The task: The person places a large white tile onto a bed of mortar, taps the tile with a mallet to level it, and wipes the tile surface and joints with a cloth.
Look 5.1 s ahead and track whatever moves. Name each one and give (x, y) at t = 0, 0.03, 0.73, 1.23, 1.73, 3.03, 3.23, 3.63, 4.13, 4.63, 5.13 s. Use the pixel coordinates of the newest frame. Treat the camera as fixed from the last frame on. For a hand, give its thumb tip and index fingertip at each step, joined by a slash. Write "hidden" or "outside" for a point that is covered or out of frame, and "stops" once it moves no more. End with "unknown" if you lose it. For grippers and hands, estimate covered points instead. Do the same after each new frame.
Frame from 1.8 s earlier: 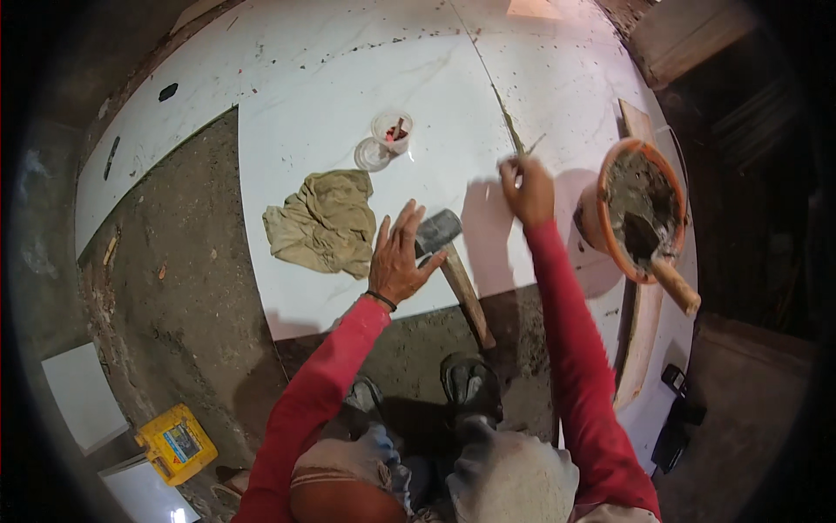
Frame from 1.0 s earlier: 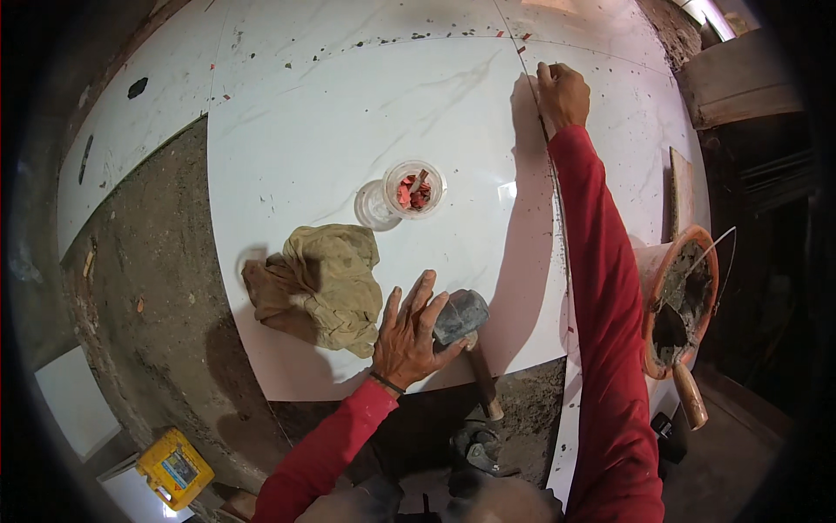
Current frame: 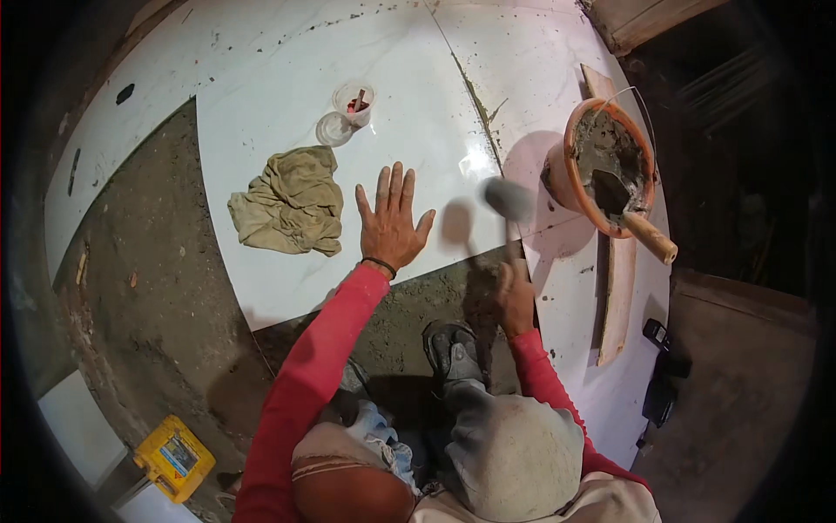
rubber mallet with wooden handle: (511, 222) (495, 222) (519, 210) (549, 235) (513, 196) (310, 137) (387, 64) (335, 113) (269, 59) (308, 74) (266, 60)
crumpled khaki cloth: (290, 203) (290, 203) (290, 203) (290, 203) (290, 203) (244, 182) (244, 192) (280, 235) (272, 225) stops
left hand: (430, 213)/(409, 172) (430, 213)/(409, 172) (427, 209)/(409, 170) (364, 233)/(347, 198) (372, 231)/(352, 198) (276, 164)/(257, 144) (279, 182)/(259, 165) (311, 218)/(283, 203) (306, 207)/(266, 192) stops
right hand: (522, 262)/(520, 251) (518, 264)/(517, 254) (506, 269)/(508, 265) (493, 260)/(497, 247) (506, 264)/(507, 260) (352, 166)/(364, 165) (364, 156)/(376, 155) (355, 166)/(366, 162) (321, 141)/(332, 134) (322, 144)/(333, 134) (318, 129)/(324, 126)

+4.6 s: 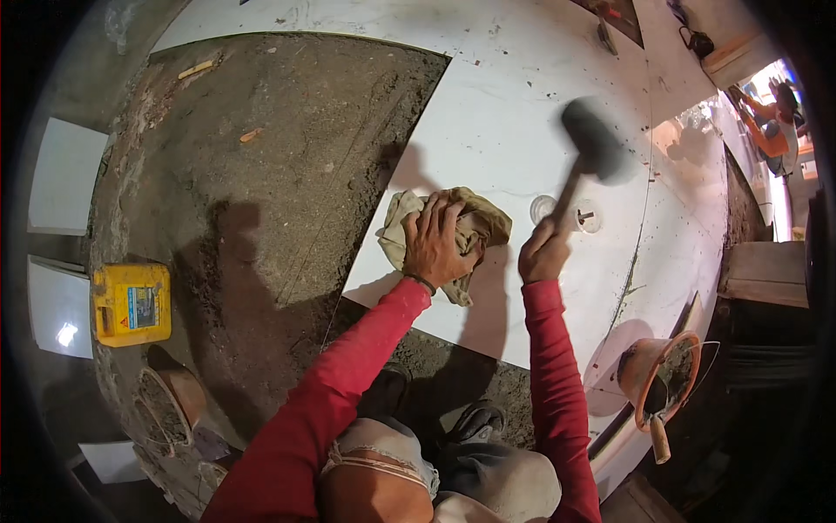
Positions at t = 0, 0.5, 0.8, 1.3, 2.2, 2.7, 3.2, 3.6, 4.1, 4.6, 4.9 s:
rubber mallet with wooden handle: (580, 167) (565, 123) (536, 144) (589, 110) (542, 93) (624, 97) (546, 135) (589, 123) (595, 133) (562, 164) (555, 167)
crumpled khaki cloth: (444, 235) (445, 235) (444, 235) (444, 236) (449, 225) stops
left hand: (477, 242)/(459, 202) (475, 240)/(460, 201) (476, 239)/(459, 198) (476, 242)/(447, 195) (478, 240)/(462, 189) (481, 236)/(465, 183) stops
right hand: (535, 218)/(545, 215) (547, 207)/(545, 205) (531, 208)/(536, 209) (531, 194)/(535, 198) (532, 164)/(536, 174) (554, 165)/(558, 172) (537, 184)/(540, 193) (552, 187)/(553, 194) (549, 198)/(552, 205) (534, 221)/(543, 229) (534, 230)/(544, 231)

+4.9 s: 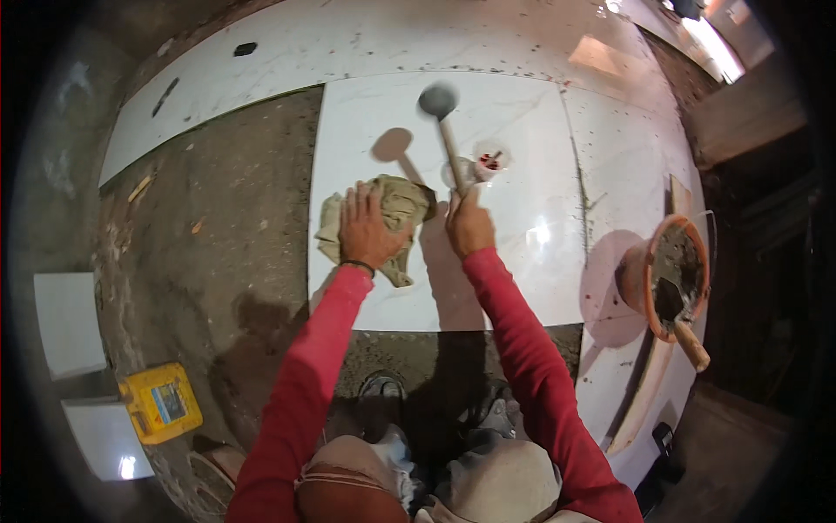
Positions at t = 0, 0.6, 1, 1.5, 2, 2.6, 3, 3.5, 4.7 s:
rubber mallet with wooden handle: (445, 128) (493, 98) (459, 137) (478, 136) (449, 189) (488, 284) (491, 290) (480, 292) (558, 195)
crumpled khaki cloth: (375, 224) (358, 187) stops
left hand: (405, 223)/(375, 184) (385, 147)/(370, 125) (363, 95)/(336, 81) (383, 104)/(372, 85) (416, 95)/(409, 77) (531, 102)/(527, 83) (554, 103)/(543, 84) (555, 108)/(547, 84) (559, 111)/(547, 84)
right hand: (454, 195)/(466, 191) (463, 185)/(471, 179) (462, 205)/(469, 205) (463, 220)/(473, 220) (465, 256)/(479, 255) (503, 345)/(516, 339) (511, 345)/(525, 342) (503, 344)/(517, 347) (564, 245)/(568, 253)

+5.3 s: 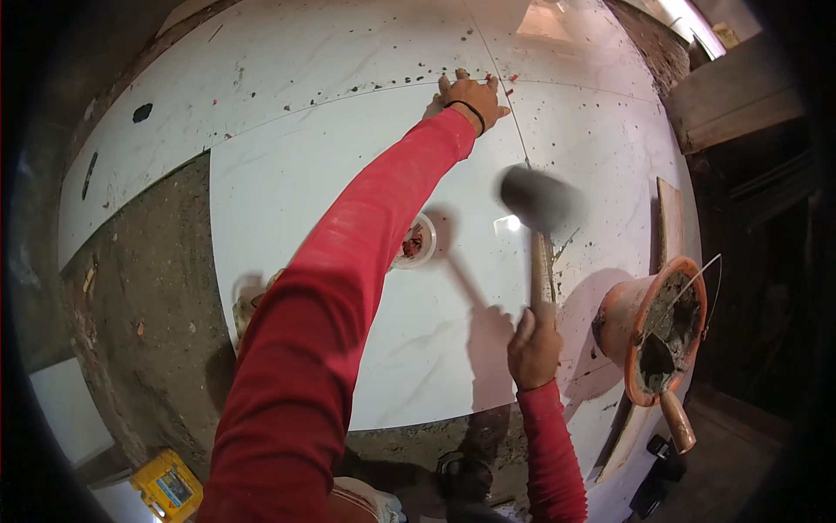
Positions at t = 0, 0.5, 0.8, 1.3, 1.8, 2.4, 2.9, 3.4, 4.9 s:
rubber mallet with wooden handle: (539, 235) (586, 112) (581, 110) (543, 136) (524, 174) (529, 247) (574, 310) (554, 447) (541, 462)
left hand: (502, 109)/(489, 80) (479, 98)/(493, 81) (479, 98)/(494, 82) (477, 98)/(493, 80) (471, 97)/(488, 81) (467, 96)/(470, 75) (443, 96)/(447, 76) (339, 148)/(340, 127) (405, 413)/(395, 378)
right hand: (528, 306)/(533, 308) (553, 218)/(558, 224) (554, 205)/(555, 214) (534, 222)/(540, 231) (527, 250)/(535, 258) (518, 322)/(528, 328) (557, 354)/(558, 344) (558, 460)/(570, 444) (556, 474)/(558, 471)

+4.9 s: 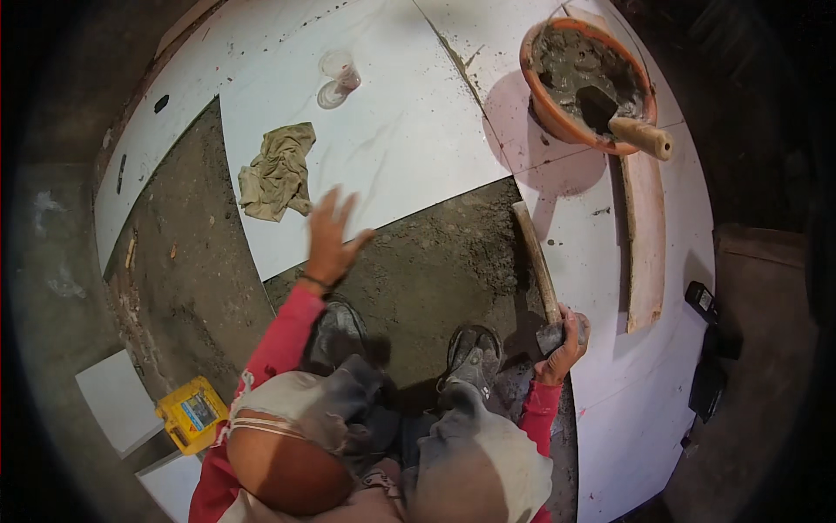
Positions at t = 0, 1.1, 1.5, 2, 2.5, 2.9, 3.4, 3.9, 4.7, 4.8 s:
rubber mallet with wooden handle: (546, 298) (538, 293) (546, 287) (551, 302) (404, 228) (385, 187) (423, 188) (453, 144) (455, 136) (470, 144)
left hand: (376, 234)/(358, 193) (344, 248)/(334, 202) (348, 245)/(335, 202) (363, 206)/(350, 180) (295, 269)/(279, 241) (372, 241)/(353, 199) (406, 216)/(384, 168) stops
right hand: (568, 313)/(571, 312) (552, 315)/(560, 314) (575, 316)/(571, 309) (628, 322)/(588, 286) (391, 224)/(397, 206) (386, 216)/(396, 197) (420, 208)/(437, 204) (445, 188)/(459, 184) (453, 184)/(467, 183) (453, 173)/(465, 175)

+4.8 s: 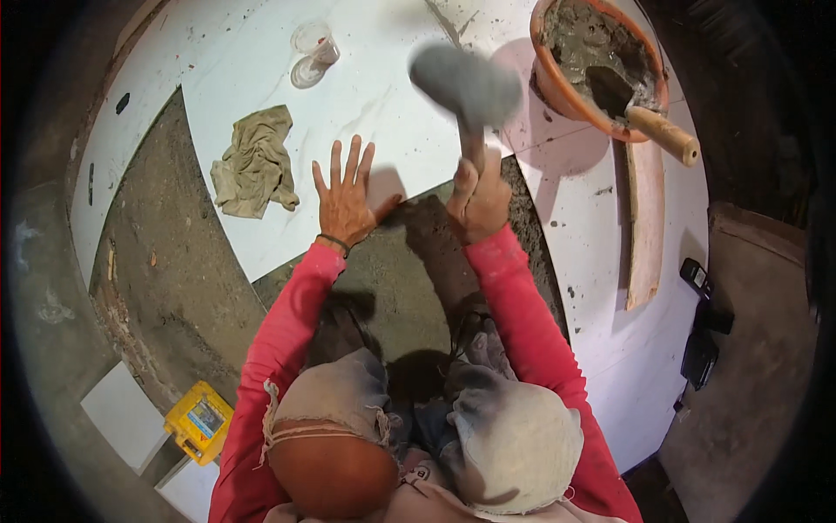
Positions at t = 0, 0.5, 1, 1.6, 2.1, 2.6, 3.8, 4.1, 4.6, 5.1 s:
rubber mallet with wooden handle: (470, 123) (448, 75) (449, 100) (450, 75) (457, 107) (448, 135) (473, 116) (478, 102) (466, 133) (476, 144)
left hand: (398, 195)/(369, 144) (397, 196)/(370, 144) (394, 197)/(369, 145) (394, 193)/(367, 144) (410, 182)/(379, 130) (408, 181)/(377, 130) (420, 181)/(384, 127) stops
right hand: (453, 157)/(464, 157) (449, 146)/(466, 145) (448, 157)/(466, 158) (453, 154)/(470, 150) (457, 159)/(478, 158) (453, 175)/(470, 174) (470, 179)/(481, 178) stops

